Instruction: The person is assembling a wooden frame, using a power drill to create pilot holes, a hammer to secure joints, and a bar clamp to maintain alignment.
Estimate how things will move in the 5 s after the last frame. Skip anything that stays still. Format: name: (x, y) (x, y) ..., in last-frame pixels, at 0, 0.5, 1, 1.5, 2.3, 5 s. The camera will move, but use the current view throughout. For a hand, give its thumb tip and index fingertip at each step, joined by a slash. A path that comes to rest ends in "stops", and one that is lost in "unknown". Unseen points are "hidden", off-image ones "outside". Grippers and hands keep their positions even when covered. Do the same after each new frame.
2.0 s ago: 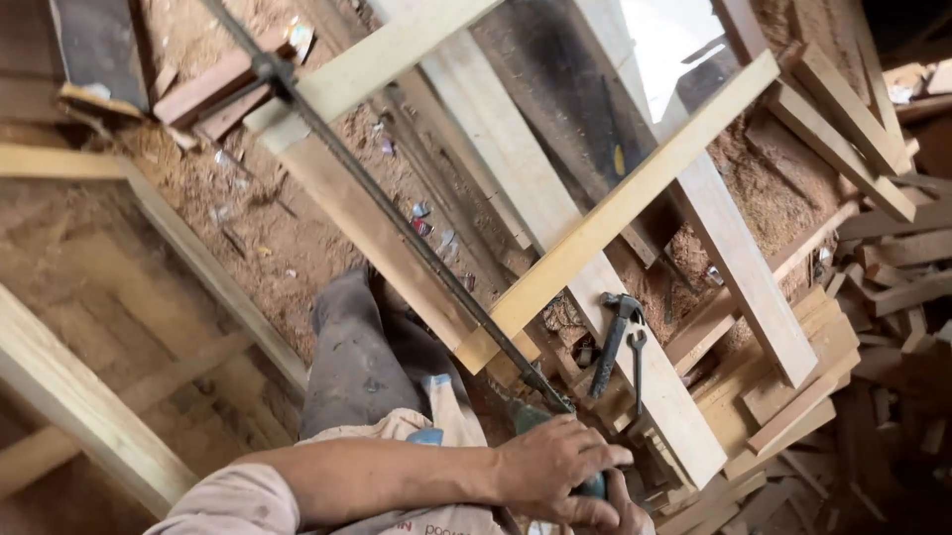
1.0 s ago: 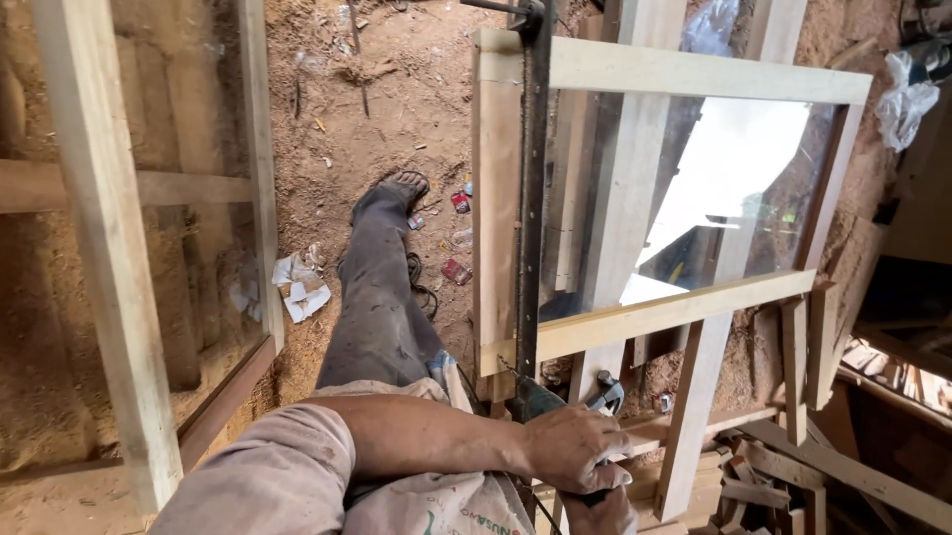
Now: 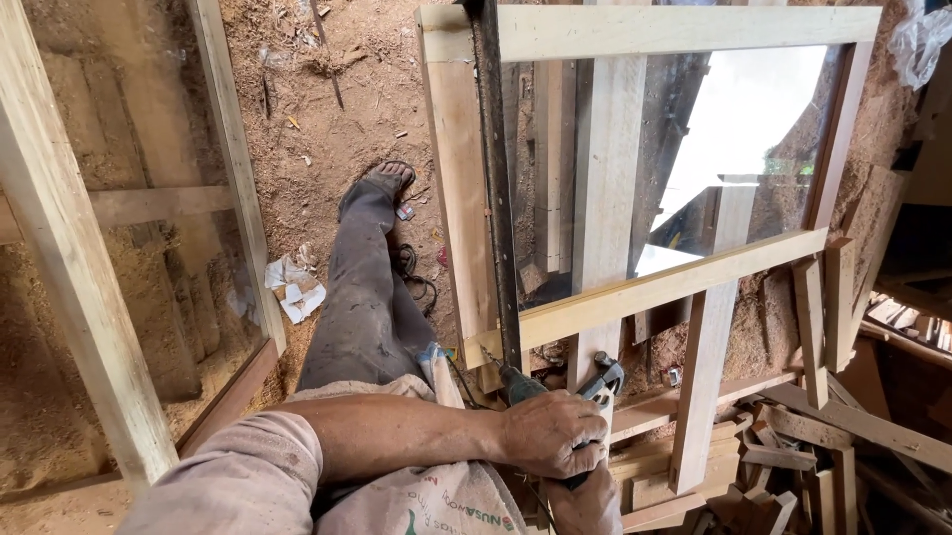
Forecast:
green power drill: (535, 401) (535, 398) (532, 389) (532, 389) (532, 388) (541, 31)
left hand: (603, 450)/(591, 442) (598, 436)/(578, 437) (587, 424)/(573, 429) (587, 421)/(574, 422) (584, 419)/(574, 421) outside
right hand: (549, 481)/(584, 460) (551, 476)/(574, 464) (546, 464)/(566, 436) (541, 456)/(569, 427) (540, 455)/(564, 435) (572, 147)/(611, 136)

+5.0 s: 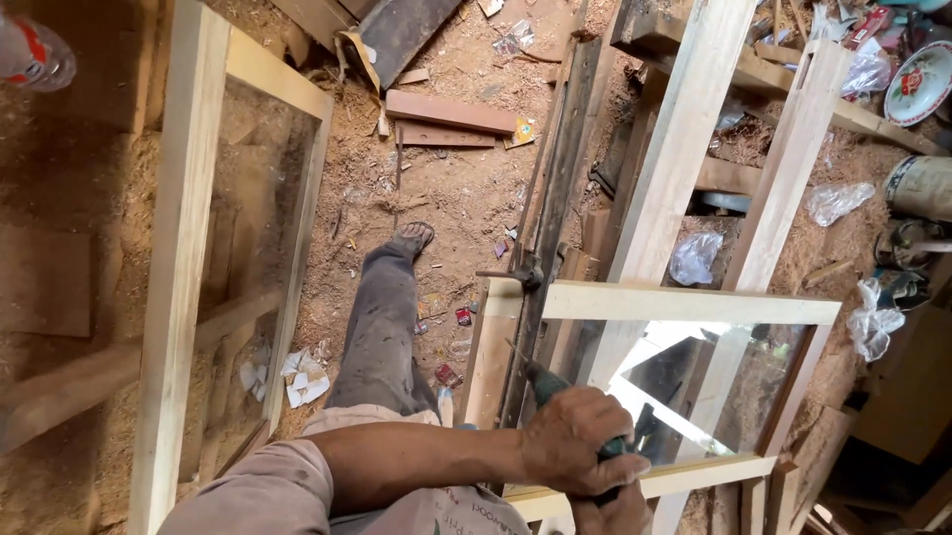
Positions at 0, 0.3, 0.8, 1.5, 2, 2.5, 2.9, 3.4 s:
green power drill: (568, 407) (562, 368) (561, 356) (561, 356) (558, 352) (550, 348) (550, 344) (546, 340)
left hand: (643, 459)/(616, 448) (634, 397)/(610, 393) (633, 384)/(612, 376) (629, 382)/(611, 374) (624, 376)/(607, 370) (610, 369)/(596, 366) (611, 367)/(597, 362) (602, 360)/(588, 358)
right hand: (571, 476)/(599, 465) (574, 440)/(607, 424) (577, 435)/(603, 419) (575, 433)/(605, 411) (575, 433)/(602, 406) (570, 426)/(594, 402) (572, 425)/(592, 402) (570, 420)/(583, 399)

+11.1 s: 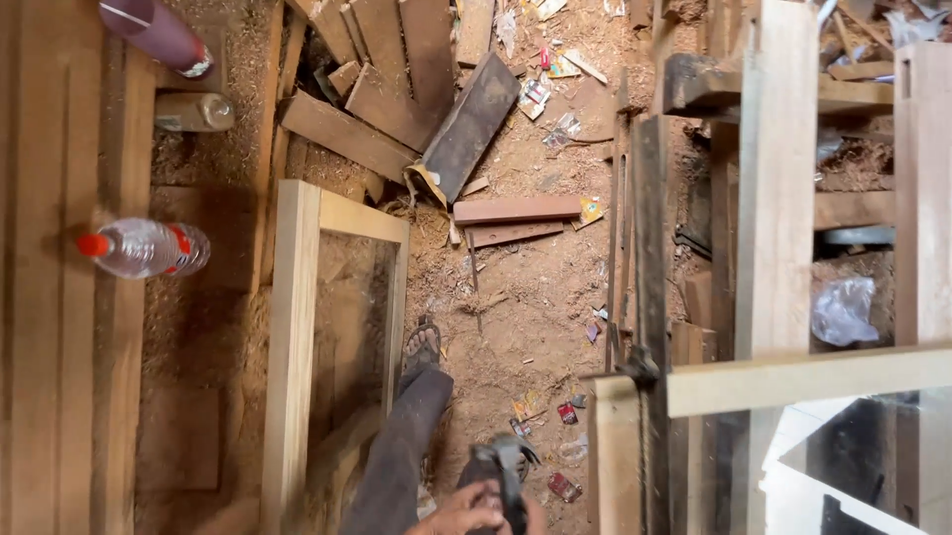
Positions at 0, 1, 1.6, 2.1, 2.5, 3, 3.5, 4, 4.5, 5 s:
claw hammer with dark handle: (509, 479) (441, 366) (421, 352) (408, 329) (428, 342) (436, 345) (450, 378) outside outside outside
small wooden peg: hidden hidden hidden (462, 301) (465, 345) (459, 354) (456, 355) (538, 481) outside outside
left hand: (500, 516)/(511, 495) (450, 368)/(436, 365) (432, 356)/(412, 351) (420, 335)/(406, 323) (441, 345)/(443, 340) (459, 351)/(460, 349) (454, 351)/(464, 348) (537, 479)/(547, 477) outside outside
right hand: (505, 515)/(520, 492) (475, 262)/(475, 268) (472, 264)/(474, 266) (456, 305)/(462, 303) (463, 351)/(461, 345) (462, 366)/(463, 357) (442, 403)/(447, 387) outside outside outside

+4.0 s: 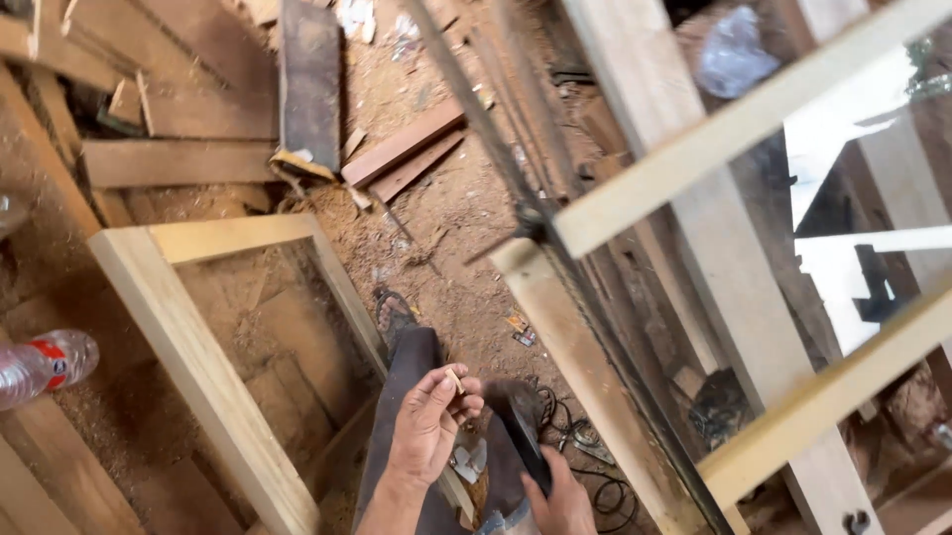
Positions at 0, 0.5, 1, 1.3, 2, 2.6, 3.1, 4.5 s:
claw hammer with dark handle: (521, 434) outside outside outside outside outside outside hidden
small wooden peg: (455, 382) (680, 514) outside (818, 516) (806, 515) (813, 513) (818, 517) hidden
left hand: (452, 381)/(464, 374) (678, 520)/(671, 504) outside (820, 521)/(808, 514) (811, 515)/(798, 513) (811, 513)/(801, 512) (819, 519)/(803, 516) outside
right hand: (526, 475)/(539, 450) outside outside outside outside outside outside outside

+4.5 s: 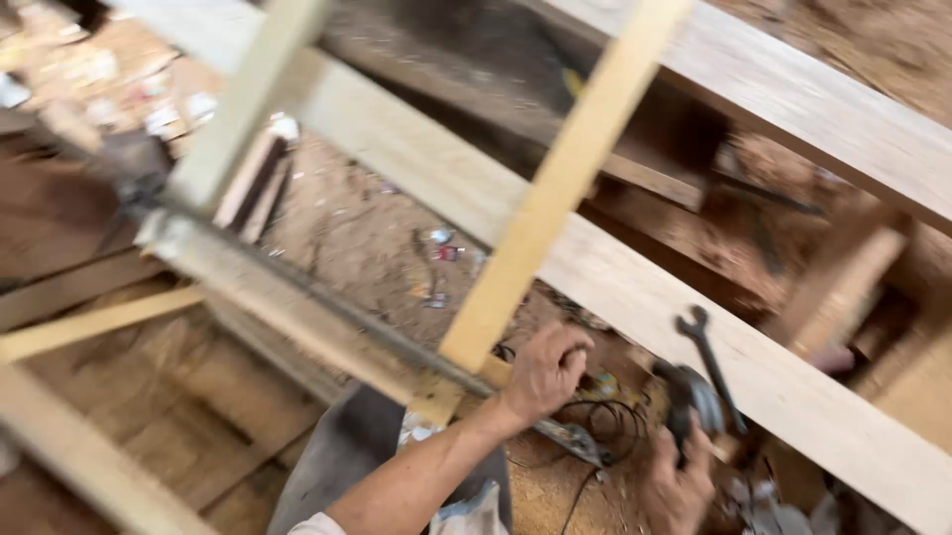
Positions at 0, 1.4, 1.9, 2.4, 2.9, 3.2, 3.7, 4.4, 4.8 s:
claw hammer with dark handle: hidden outside (551, 532) (473, 482) (423, 443) (434, 434) (430, 444) (403, 508) (419, 455)
left hand: (581, 349)/(589, 345) (413, 411)/(410, 392) (413, 405)/(410, 392) (416, 409)/(406, 394) (406, 418)/(401, 402) (401, 428)/(400, 404) (404, 422)/(378, 411) (418, 425)/(414, 403) (416, 429)/(414, 402)
right hand: (664, 433)/(693, 416) outside outside/(570, 524) (476, 530)/(482, 477) (433, 494)/(431, 452) (439, 483)/(444, 437) (441, 495)/(439, 456) outside/(393, 534) (426, 497)/(417, 473)

